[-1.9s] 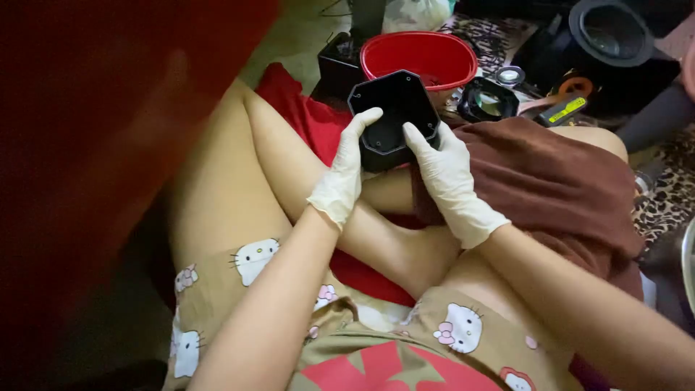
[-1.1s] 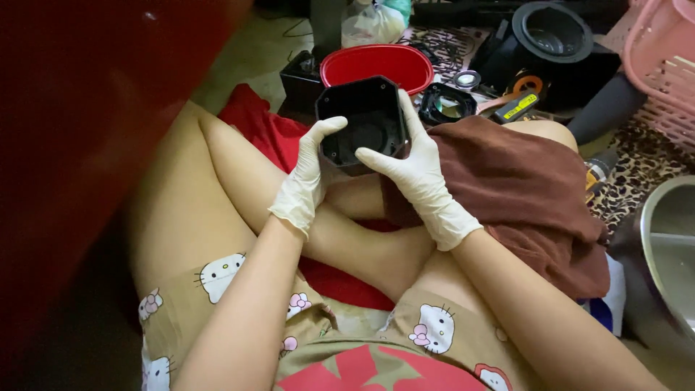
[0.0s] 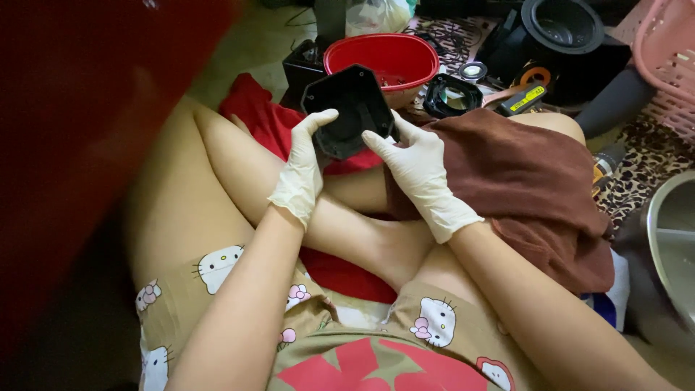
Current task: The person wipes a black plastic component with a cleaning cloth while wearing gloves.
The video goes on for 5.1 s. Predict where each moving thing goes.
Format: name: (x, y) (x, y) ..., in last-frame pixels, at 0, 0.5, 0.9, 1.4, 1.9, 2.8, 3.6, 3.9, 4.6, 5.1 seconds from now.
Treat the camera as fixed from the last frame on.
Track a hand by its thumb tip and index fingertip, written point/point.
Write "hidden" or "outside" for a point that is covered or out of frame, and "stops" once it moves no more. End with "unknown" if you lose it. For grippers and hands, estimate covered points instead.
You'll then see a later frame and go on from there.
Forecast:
black plastic speaker housing: (347, 112) (347, 109) (350, 108) (339, 105) (364, 123) (363, 137) (364, 147) (372, 142) (372, 147) (373, 151)
small whitish cleaning wipe: hidden hidden hidden hidden hidden (370, 114) (365, 118) (374, 113) (325, 161) (326, 162)
left hand: (337, 106)/(333, 107) (329, 102)/(334, 103) (333, 100)/(335, 105) (313, 100)/(316, 95) (355, 116)/(338, 90) (374, 142)/(339, 89) (369, 146)/(361, 97) (369, 138)/(347, 91) (333, 106)/(371, 112) (344, 117)/(362, 116)
right hand: (360, 140)/(385, 112) (354, 141)/(387, 95) (354, 141)/(389, 86) (348, 139)/(381, 85) (366, 145)/(378, 129) (362, 134)/(368, 102) (378, 135)/(377, 101) (401, 128)/(383, 96) (331, 190)/(334, 152) (333, 215)/(327, 181)

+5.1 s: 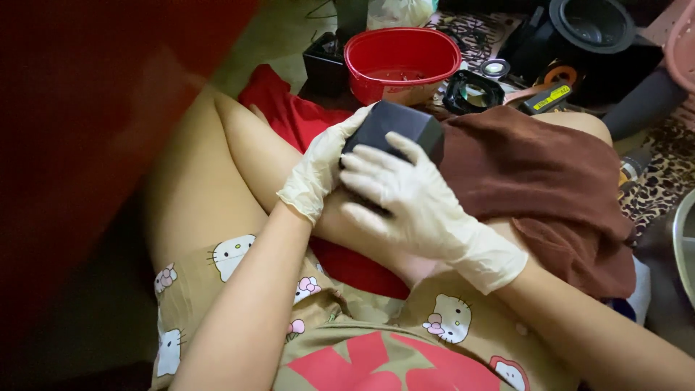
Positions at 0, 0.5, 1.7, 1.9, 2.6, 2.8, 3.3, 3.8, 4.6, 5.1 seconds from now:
black plastic speaker housing: (391, 147) (390, 148) (380, 156) (381, 151) (385, 158) (386, 150) (388, 150) (389, 147) (382, 143) (383, 140)
small whitish cleaning wipe: (344, 157) (345, 158) (342, 160) (345, 159) (348, 154) (351, 137) (356, 123) (358, 123) (381, 118) (387, 113)
left hand: (362, 112)/(380, 112) (359, 120)/(378, 110) (358, 117)/(375, 115) (357, 117)/(377, 114) (358, 117)/(378, 109) (354, 112)/(376, 97) (385, 120)/(371, 104) (382, 122)/(370, 101) (395, 139)/(363, 99) (395, 137)/(361, 95)
right hand: (350, 211)/(345, 176) (359, 194)/(350, 162) (364, 179)/(353, 135) (368, 187)/(358, 131) (376, 175)/(367, 130) (383, 153)/(380, 106) (382, 135)/(388, 100) (381, 134)/(388, 103) (388, 133)/(382, 114) (397, 124)/(387, 111)

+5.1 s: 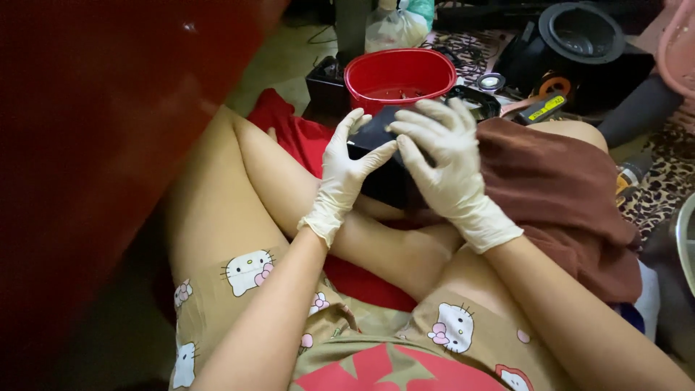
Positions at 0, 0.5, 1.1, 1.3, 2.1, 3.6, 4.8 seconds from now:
small whitish cleaning wipe: (388, 128) (409, 113) (407, 114) (401, 116) (375, 129) (367, 127) (359, 110)
left hand: (396, 149)/(363, 111) (395, 156)/(363, 106) (424, 173)/(366, 121) (419, 183)/(359, 119) (424, 176)/(372, 109) (413, 179)/(359, 111) (413, 174)/(369, 114)
right hand: (398, 137)/(388, 126) (420, 120)/(410, 108) (418, 120)/(418, 104) (412, 125)/(413, 115) (371, 147)/(375, 122) (368, 146)/(372, 121) (365, 138)/(360, 109)

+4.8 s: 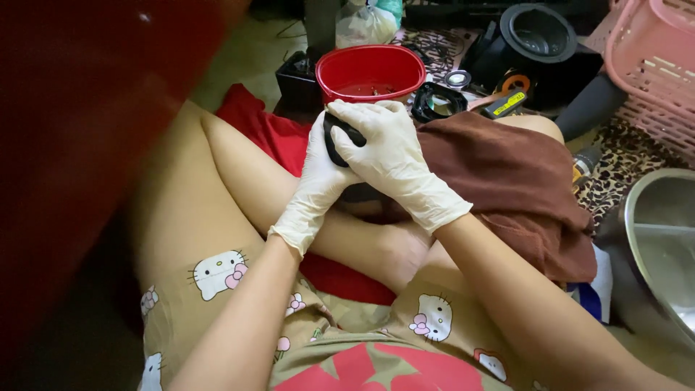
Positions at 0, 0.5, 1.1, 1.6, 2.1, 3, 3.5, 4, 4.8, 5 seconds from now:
small whitish cleaning wipe: (327, 106) (321, 110) (349, 106) (360, 106) hidden hidden (333, 114) (370, 116) (334, 97) hidden
right hand: (334, 134)/(327, 105) (331, 137)/(321, 108) (328, 147)/(344, 110) (330, 143)/(361, 112) (335, 138)/(376, 138) (328, 134)/(328, 119) (333, 123)/(336, 109) (375, 112)/(374, 116) (337, 116)/(333, 98) (334, 127)/(326, 105)

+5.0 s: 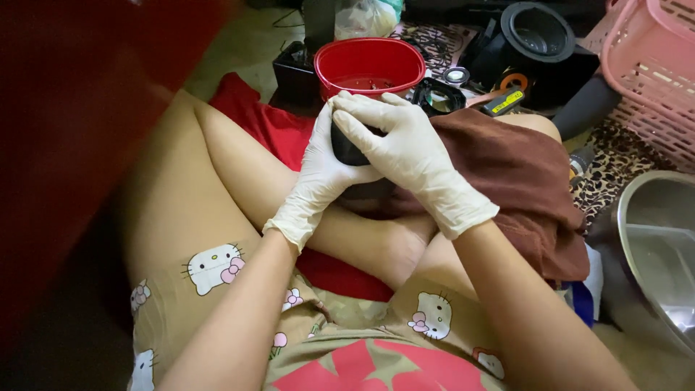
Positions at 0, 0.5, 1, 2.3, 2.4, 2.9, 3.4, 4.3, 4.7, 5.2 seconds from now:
black plastic speaker housing: (362, 150) (361, 147) (364, 142) (358, 145) (360, 145) (377, 146) (369, 148) (375, 149) (380, 164) (372, 160)
small whitish cleaning wipe: hidden hidden hidden (368, 114) (381, 116) (378, 93) (362, 120) hidden hidden hidden
left hand: (392, 173)/(347, 94) (396, 170)/(352, 93) (395, 170)/(353, 94) (396, 165)/(346, 95) (395, 163)/(345, 94) (397, 189)/(362, 91) (393, 178)/(353, 97) (388, 187)/(348, 107) (391, 189)/(354, 103) (377, 213)/(348, 111)
right hand: (341, 123)/(334, 100) (328, 125)/(334, 88) (333, 142)/(378, 103) (367, 127)/(369, 113) (380, 123)/(382, 118) (366, 123)/(375, 93) (363, 154)/(370, 119) (344, 130)/(342, 111) (364, 138)/(355, 117) (338, 165)/(351, 127)

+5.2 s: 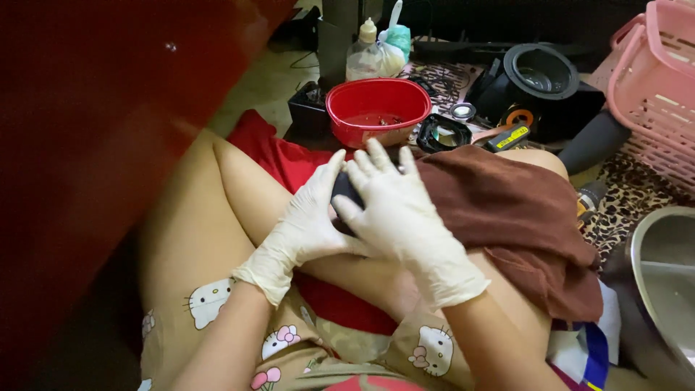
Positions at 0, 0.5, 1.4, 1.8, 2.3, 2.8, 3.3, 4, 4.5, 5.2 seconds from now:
black plastic speaker housing: (367, 198) (364, 194) (358, 186) (354, 186) (354, 190) (357, 192) (356, 195) (369, 184) (364, 180) (352, 182)
small whitish cleaning wipe: hidden hidden (319, 164) (366, 152) (349, 161) (329, 170) (367, 150) (362, 143) (360, 143) (367, 149)
left hand: (372, 250)/(344, 151) (378, 224)/(324, 136) (354, 210)/(318, 131) (369, 221)/(319, 137) (367, 214)/(321, 137) (367, 215)/(317, 132) (379, 231)/(319, 128) (391, 228)/(345, 120) (381, 228)/(314, 157) (379, 226)/(306, 137)
right hand: (333, 204)/(347, 166) (354, 182)/(373, 147) (322, 195)/(315, 171) (358, 175)/(366, 150) (338, 184)/(341, 156) (324, 195)/(328, 165) (353, 176)/(368, 145) (353, 165)/(367, 141) (345, 153)/(366, 136) (345, 164)/(362, 151)

